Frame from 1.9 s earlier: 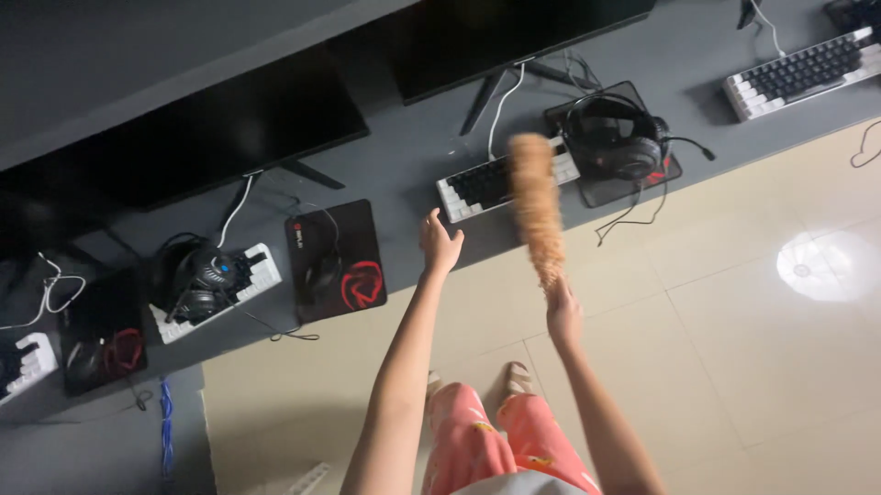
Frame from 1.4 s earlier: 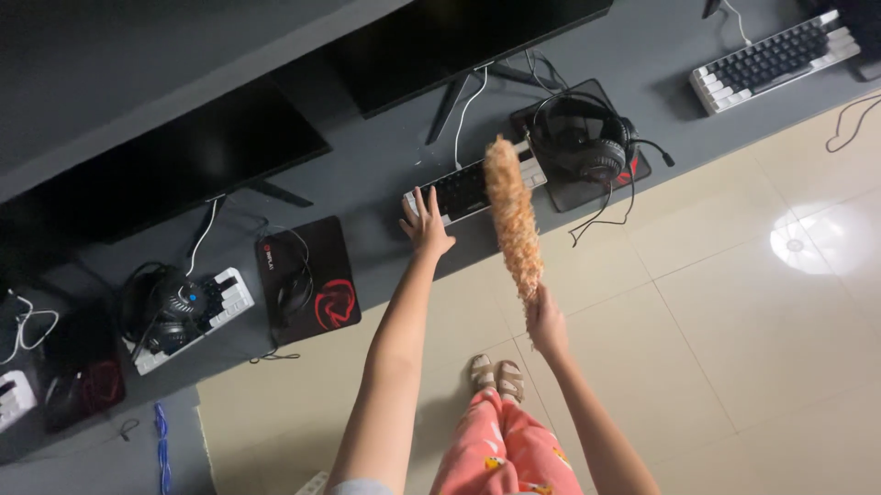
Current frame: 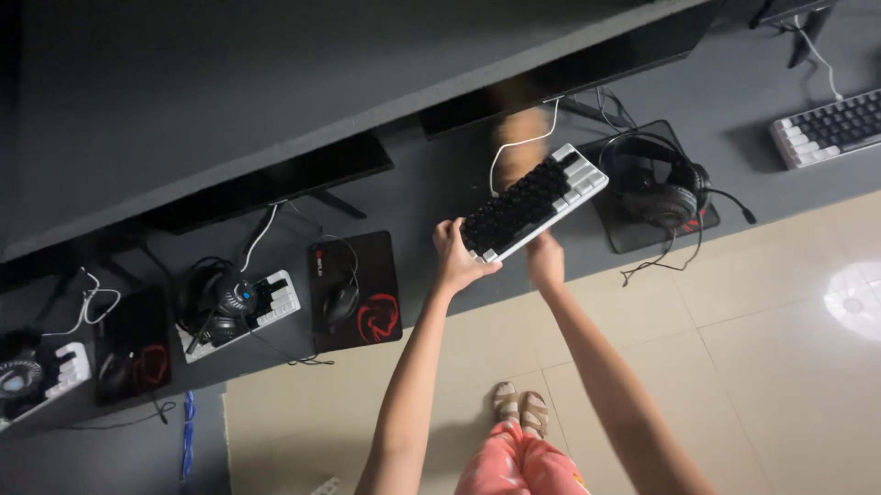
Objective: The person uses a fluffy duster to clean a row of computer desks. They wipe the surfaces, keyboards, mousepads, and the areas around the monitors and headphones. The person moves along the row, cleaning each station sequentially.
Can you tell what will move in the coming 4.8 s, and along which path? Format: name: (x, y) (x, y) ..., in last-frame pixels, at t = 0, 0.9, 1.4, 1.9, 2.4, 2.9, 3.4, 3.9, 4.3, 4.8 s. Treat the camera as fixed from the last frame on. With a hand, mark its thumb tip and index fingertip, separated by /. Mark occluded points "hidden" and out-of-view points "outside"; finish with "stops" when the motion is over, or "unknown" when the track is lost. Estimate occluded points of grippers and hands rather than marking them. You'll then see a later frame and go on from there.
orange fluffy duster: (523, 154) (544, 168) (535, 212) (641, 187) (843, 181) (652, 203) (607, 217) (702, 199) (769, 194) (727, 164)
black and white keyboard: (533, 203) (498, 216) (485, 233) stops
black headset with microphone: (652, 182) (652, 182) (652, 182) (652, 182) (640, 182) (505, 213) (460, 217) stops
black wired mouse: hidden hidden hidden hidden hidden (671, 185) (671, 185) (665, 174) (661, 167) (602, 202)
left hand: (497, 264)/(462, 217) (467, 265)/(438, 221) (458, 273)/(434, 226) (586, 249)/(574, 209) (703, 223)/(680, 194) (561, 251)/(529, 234) (517, 259)/(474, 248) (654, 217)/(639, 187) (648, 201)/(619, 171) (589, 216)/(584, 217)
right hand: (530, 238)/(527, 230) (565, 241)/(565, 230) (565, 287)/(567, 267) (648, 287)/(658, 260) (847, 284)/(856, 261) (704, 286)/(698, 257) (659, 291)/(652, 266) (744, 283)/(740, 257) (781, 287)/(781, 267) (745, 256)/(746, 222)

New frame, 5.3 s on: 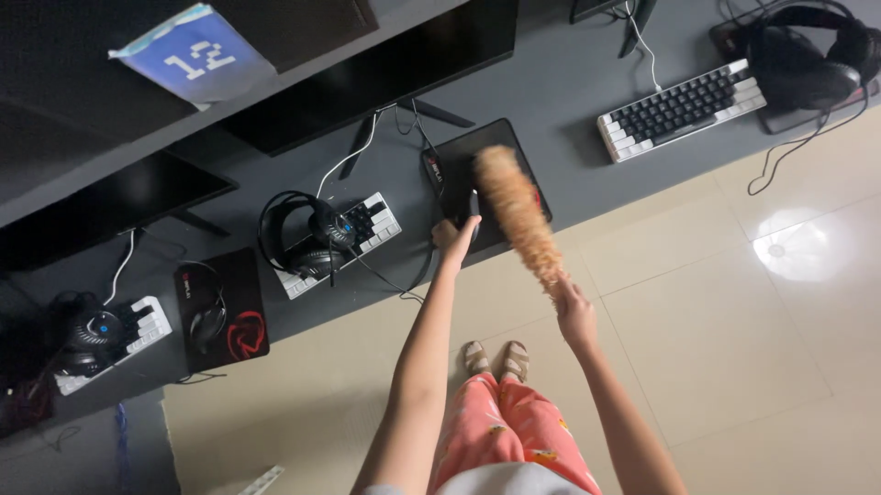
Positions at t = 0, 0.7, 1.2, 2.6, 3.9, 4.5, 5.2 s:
orange fluffy duster: (520, 217) (478, 257) (433, 195) (454, 125) (610, 149) (770, 98) (804, 107)
black wired mouse: (471, 209) (423, 136) (355, 152) (435, 199) (464, 199) stops
black mousepad with red logo: (482, 190) (459, 160) (392, 189) (473, 206) (447, 191) stops
black and white keyboard: (681, 110) (681, 110) (681, 110) (681, 110) (681, 110) (659, 110) (679, 111)
left hand: (476, 214)/(461, 226) (423, 156)/(434, 153) (357, 181)/(364, 190) (448, 200)/(447, 209) (539, 191)/(522, 167) (655, 155)/(632, 108) (654, 158)/(632, 98)
right hand: (560, 295)/(559, 271) (531, 315)/(525, 298) (459, 241)/(446, 222) (501, 171)/(491, 151) (624, 244)/(629, 216) (781, 194)/(790, 168) (813, 207)/(823, 176)

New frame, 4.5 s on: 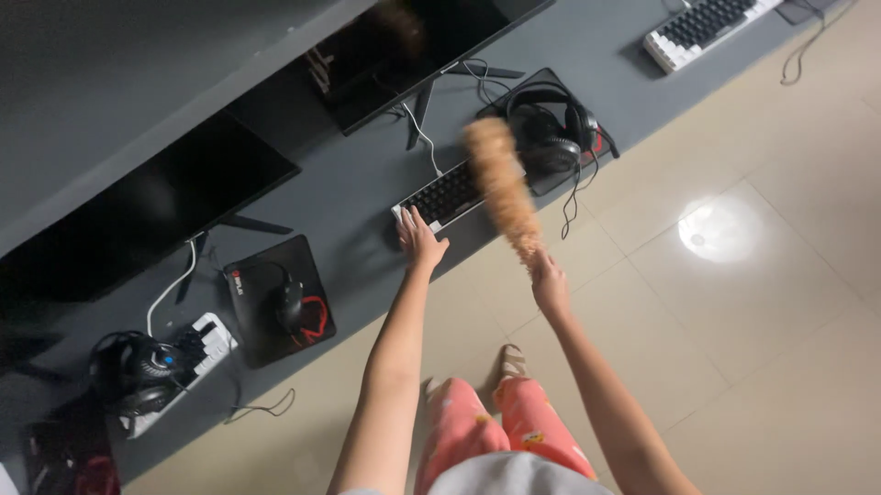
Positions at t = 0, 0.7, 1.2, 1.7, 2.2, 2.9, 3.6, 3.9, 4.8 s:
orange fluffy duster: (504, 188) (531, 193) (475, 244) (422, 244) (403, 150) (453, 108) (470, 144) (491, 168) (663, 92)
black and white keyboard: (449, 197) (465, 195) (426, 182) (427, 170) (436, 176) (445, 182) (421, 200) stops
left hand: (447, 240)/(412, 206) (445, 243)/(409, 198) (427, 244)/(396, 228) (422, 236)/(383, 214) (421, 240)/(378, 208) (428, 238)/(389, 207) (410, 249)/(372, 212) (411, 252)/(374, 214) (584, 167)/(575, 140)
right hand: (536, 266)/(535, 244) (559, 276)/(557, 250) (532, 312)/(521, 293) (475, 247)/(458, 230) (448, 195)/(453, 196) (488, 175)/(484, 165) (500, 226)/(495, 201) (510, 242)/(508, 218) (693, 176)/(690, 150)

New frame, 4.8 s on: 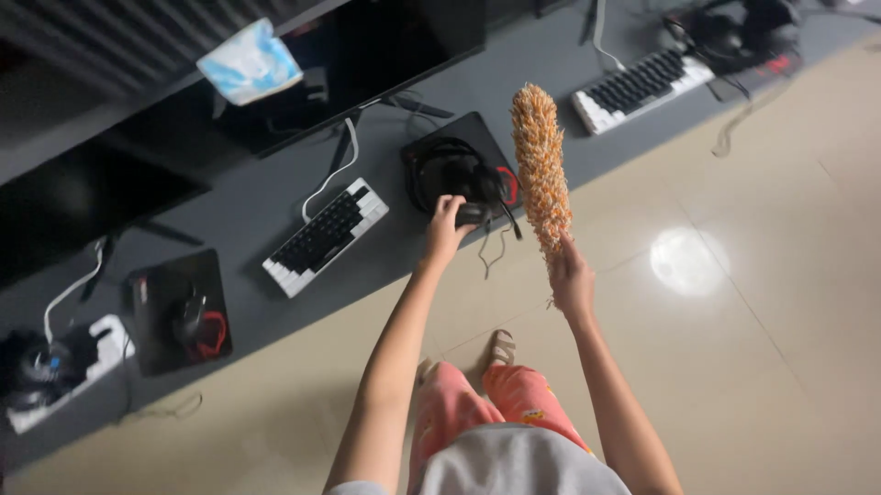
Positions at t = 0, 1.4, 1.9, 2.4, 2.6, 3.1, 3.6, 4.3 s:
orange fluffy duster: (541, 172) (461, 196) (542, 173) (476, 221) (551, 161) (529, 194) (517, 160) (534, 145)
black headset with microphone: (458, 182) (294, 227) stops
black wired mouse: hidden hidden (459, 171) (410, 192) (443, 208) (473, 184) (392, 192) (445, 201)
left hand: (471, 228)/(462, 202) (455, 217)/(443, 203) (482, 191)/(455, 164) (416, 203)/(422, 202) (447, 216)/(440, 223) (473, 194)/(470, 194) (401, 202)/(393, 207) (455, 208)/(442, 218)
right hand: (560, 258)/(561, 232) (514, 266)/(504, 242) (563, 248)/(560, 226) (541, 279)/(527, 259) (563, 240)/(562, 215) (559, 268)/(554, 247) (536, 236)/(530, 214) (536, 219)/(536, 194)

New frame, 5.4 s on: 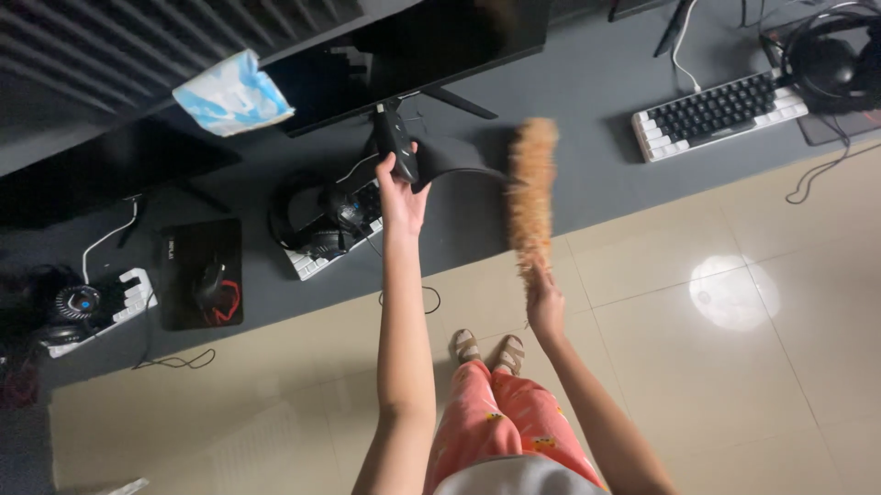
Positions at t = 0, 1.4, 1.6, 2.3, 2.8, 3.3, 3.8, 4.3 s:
orange fluffy duster: (531, 198) (458, 130) (496, 101) (570, 89) (555, 175) (796, 143) (750, 141) (811, 140)
black wired mouse: (394, 140) (438, 226) (448, 208) (466, 187) (481, 195) hidden hidden hidden
black mousepad with red logo: (458, 161) (456, 208) (463, 191) (457, 185) (457, 185) hidden hidden hidden
black and white keyboard: (720, 115) (720, 115) (720, 115) (720, 115) (720, 115) (720, 115) (757, 88) (736, 109)
left hand: (388, 156)/(409, 143) (445, 233)/(440, 239) (458, 217)/(438, 218) (475, 208)/(444, 186) (538, 187)/(524, 159) (683, 156)/(666, 118) (684, 145)/(680, 86) (687, 159)/(668, 105)
right hand: (533, 285)/(529, 259) (504, 172)/(495, 158) (521, 146)/(518, 127) (561, 170)/(560, 150) (593, 254)/(592, 225) (793, 240)/(801, 215) (804, 230)/(799, 197) (826, 241)/(837, 213)

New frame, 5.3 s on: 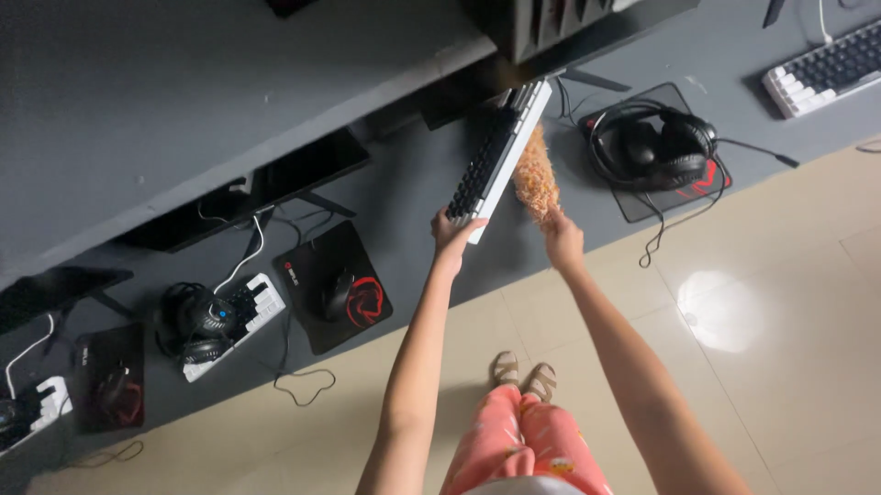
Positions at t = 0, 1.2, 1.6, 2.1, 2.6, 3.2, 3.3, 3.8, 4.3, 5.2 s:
orange fluffy duster: (534, 173) (527, 145) (574, 174) (527, 196) (699, 142) (819, 109) (776, 121) (670, 150) (734, 119) (689, 197)
black and white keyboard: (498, 157) (505, 187) (483, 199) (479, 213) stops
black headset with microphone: (651, 144) (651, 144) (651, 144) (651, 144) (651, 144) (643, 160) (616, 164) (479, 191) (486, 186) (486, 186)
black wired mouse: (639, 146) (639, 146) (639, 146) (639, 146) (639, 146) (639, 146) (639, 146) (639, 146) (639, 146) (588, 148)
left hand: (487, 224)/(453, 208) (477, 238)/(444, 198) (456, 249)/(427, 205) (458, 257)/(432, 212) (622, 212)/(615, 171) (709, 192)/(701, 165) (681, 204)/(669, 176) (524, 219)/(511, 197) (626, 223)/(624, 216) (624, 148)/(581, 146)
right hand: (546, 227)/(541, 211) (553, 211)/(549, 190) (581, 247)/(584, 232) (553, 266)/(550, 248) (697, 251)/(701, 229) (847, 214)/(843, 190) (816, 211)/(805, 191) (728, 220)/(717, 202) (764, 208)/(758, 189) (766, 253)/(757, 227)

